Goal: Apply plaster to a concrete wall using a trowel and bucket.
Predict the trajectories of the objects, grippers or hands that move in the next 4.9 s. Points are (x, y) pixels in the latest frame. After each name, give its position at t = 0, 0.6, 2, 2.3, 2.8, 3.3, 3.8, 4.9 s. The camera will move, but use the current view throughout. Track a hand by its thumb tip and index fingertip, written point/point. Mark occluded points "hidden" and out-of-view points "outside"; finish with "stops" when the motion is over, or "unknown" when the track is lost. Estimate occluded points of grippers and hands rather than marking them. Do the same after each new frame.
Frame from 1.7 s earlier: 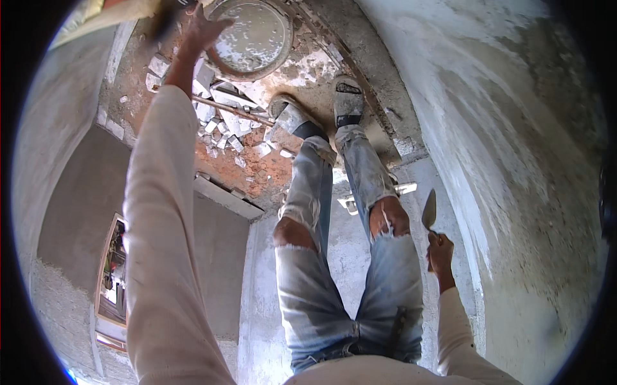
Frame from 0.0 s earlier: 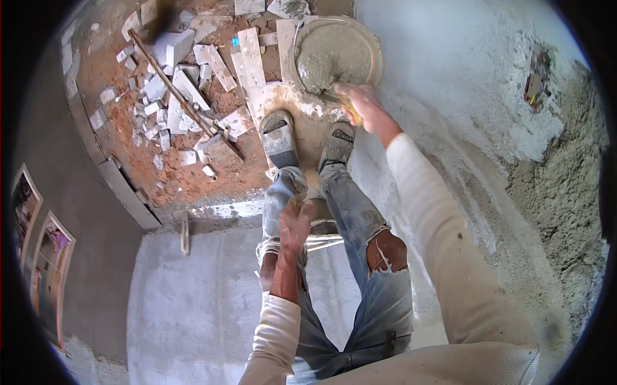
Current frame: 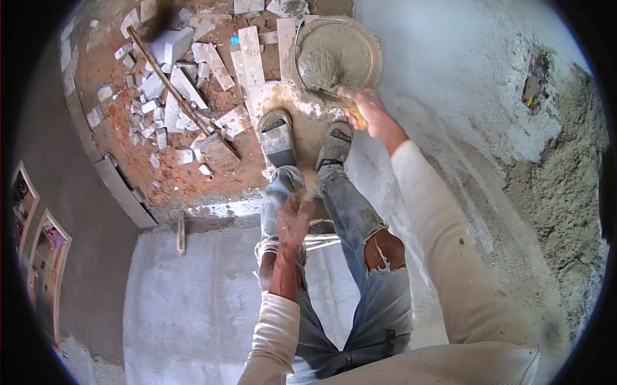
steel trowel with wooden handle: (331, 89) (368, 54) (347, 65) (374, 59) (348, 91) (488, 188) (576, 301) (378, 86)
left hand: (308, 199)/(305, 193) (312, 178)/(314, 175) (322, 173)/(324, 168) (314, 173)/(317, 169) (308, 177)/(309, 174) unknown
right hand: (338, 95)/(339, 95) (387, 76)/(392, 74) (358, 74)/(368, 74) (375, 92)/(384, 80) (358, 109)/(366, 98) (483, 233)/(480, 219) (552, 327)/(551, 308) (373, 108)/(376, 106)

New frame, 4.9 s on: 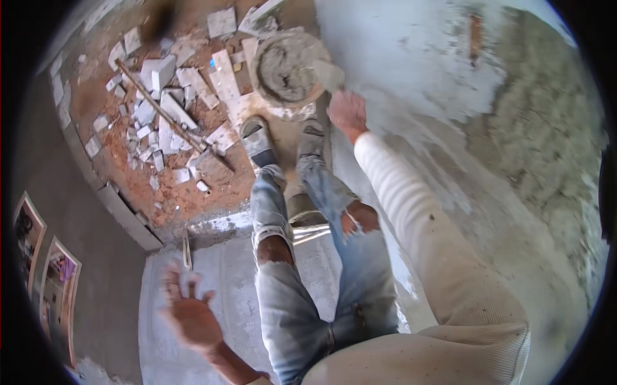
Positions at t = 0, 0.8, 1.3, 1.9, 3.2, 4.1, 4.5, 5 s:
steel trowel with wooden handle: (333, 81) (500, 237) hidden (305, 79) (549, 251) (459, 120) (495, 194) (505, 298)
left hand: (157, 311)/(165, 269) (203, 248)/(204, 237) (196, 274)/(198, 268) (265, 338)/(263, 336) (203, 278)/(206, 275) (197, 306)/(195, 299) (207, 280)/(206, 271) (200, 245)/(200, 235)
right hand: (331, 101)/(334, 98) (491, 290)/(496, 241) unknown

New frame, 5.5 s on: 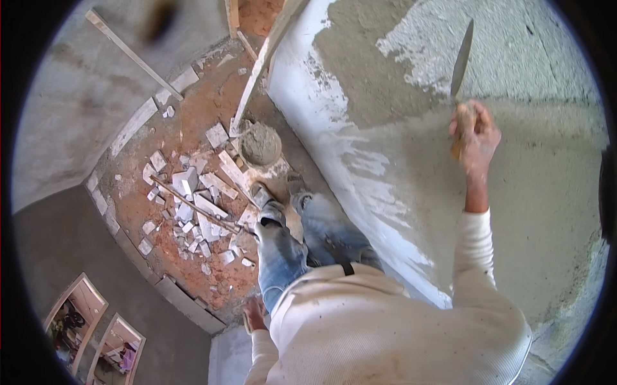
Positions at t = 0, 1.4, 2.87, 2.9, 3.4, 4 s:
steel trowel with wooden handle: (460, 79) (272, 156) (320, 142) (310, 145) (271, 153) (277, 109)
left hand: (253, 294)/(251, 293) (281, 206)/(285, 204) (264, 273)/(267, 272) (265, 275)/(268, 275) (307, 320)/(311, 323) (265, 271)/(268, 270)
right hand: (447, 111)/(447, 107) (275, 160)/(280, 160) (334, 152)/(339, 150) (324, 153)/(329, 151) (276, 156)/(279, 152) (292, 112)/(301, 114)

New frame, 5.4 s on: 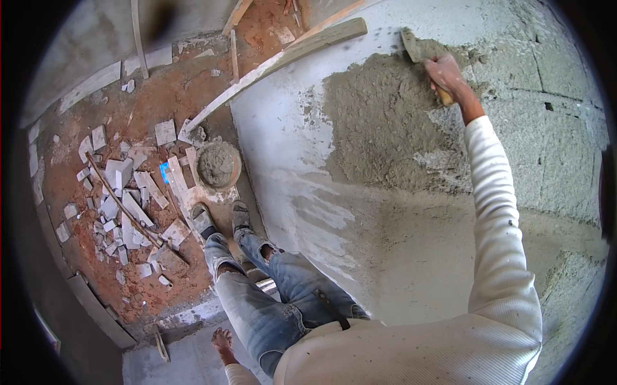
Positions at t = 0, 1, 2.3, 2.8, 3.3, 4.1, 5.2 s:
steel trowel with wooden handle: (420, 58) (364, 109) (424, 63) (462, 103) (496, 158) (227, 174) (221, 171)
left hand: (218, 327)/(219, 327) (195, 321)/(196, 322) (164, 314)/(164, 313) (191, 315)/(194, 315) (162, 287)/(165, 292) (192, 274)/(190, 271) (207, 195)/(205, 194)
right hand: (426, 63)/(429, 75) (363, 110)/(364, 116) (424, 71)/(422, 79) (465, 129)/(459, 128) (492, 170)/(489, 161) (241, 193)/(239, 185) (237, 172)/(237, 170)

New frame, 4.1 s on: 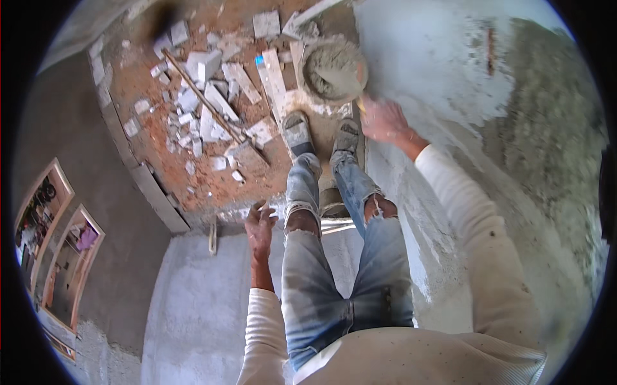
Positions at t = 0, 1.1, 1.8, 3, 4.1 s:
steel trowel with wooden handle: (355, 89) (342, 79) (365, 87) stops
cement-stained water bucket: (334, 203) (334, 203) (334, 203) (336, 215) (355, 212)
left hand: (267, 206)/(266, 199) (315, 104)/(313, 102) (307, 158)/(306, 157) (319, 142)/(313, 142) (329, 154)/(325, 149)
right hand: (368, 119)/(367, 107) (363, 84)/(364, 82) (386, 184)/(386, 191) (319, 197)/(314, 199) (373, 225)/(372, 223)

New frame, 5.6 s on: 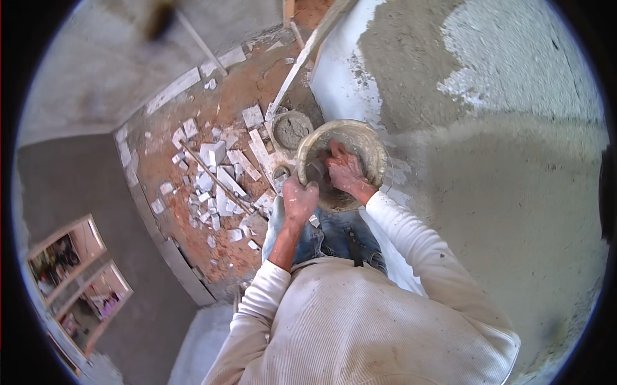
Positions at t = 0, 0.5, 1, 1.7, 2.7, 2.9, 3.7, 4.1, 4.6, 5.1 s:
cement-stained water bucket: (341, 165) (300, 175) (258, 199) (287, 184) (299, 161) (285, 159) (268, 145) (296, 135) (308, 140) (298, 136)
small clear plastic cup: (318, 170) (317, 168) (368, 90) (368, 117) (292, 152) (307, 97) (276, 134) (291, 146) (300, 148) (287, 136)
left hand: (313, 183)/(311, 175) (284, 200)/(284, 189) (246, 220)/(246, 215) (271, 206)/(270, 202) (277, 188)/(277, 178) (267, 185)/(264, 177) (246, 171)/(242, 158) (268, 157)/(264, 138) (277, 159)/(272, 139) (269, 156)/(270, 141)
right hand: (330, 173)/(323, 154) (311, 173)/(312, 160) (356, 86)/(359, 90) (362, 117)/(363, 123) (297, 164)/(295, 160) (310, 109)/(309, 101) (297, 135)/(298, 129) (303, 151)/(301, 139) (310, 151)/(307, 141) (294, 148)/(297, 127)

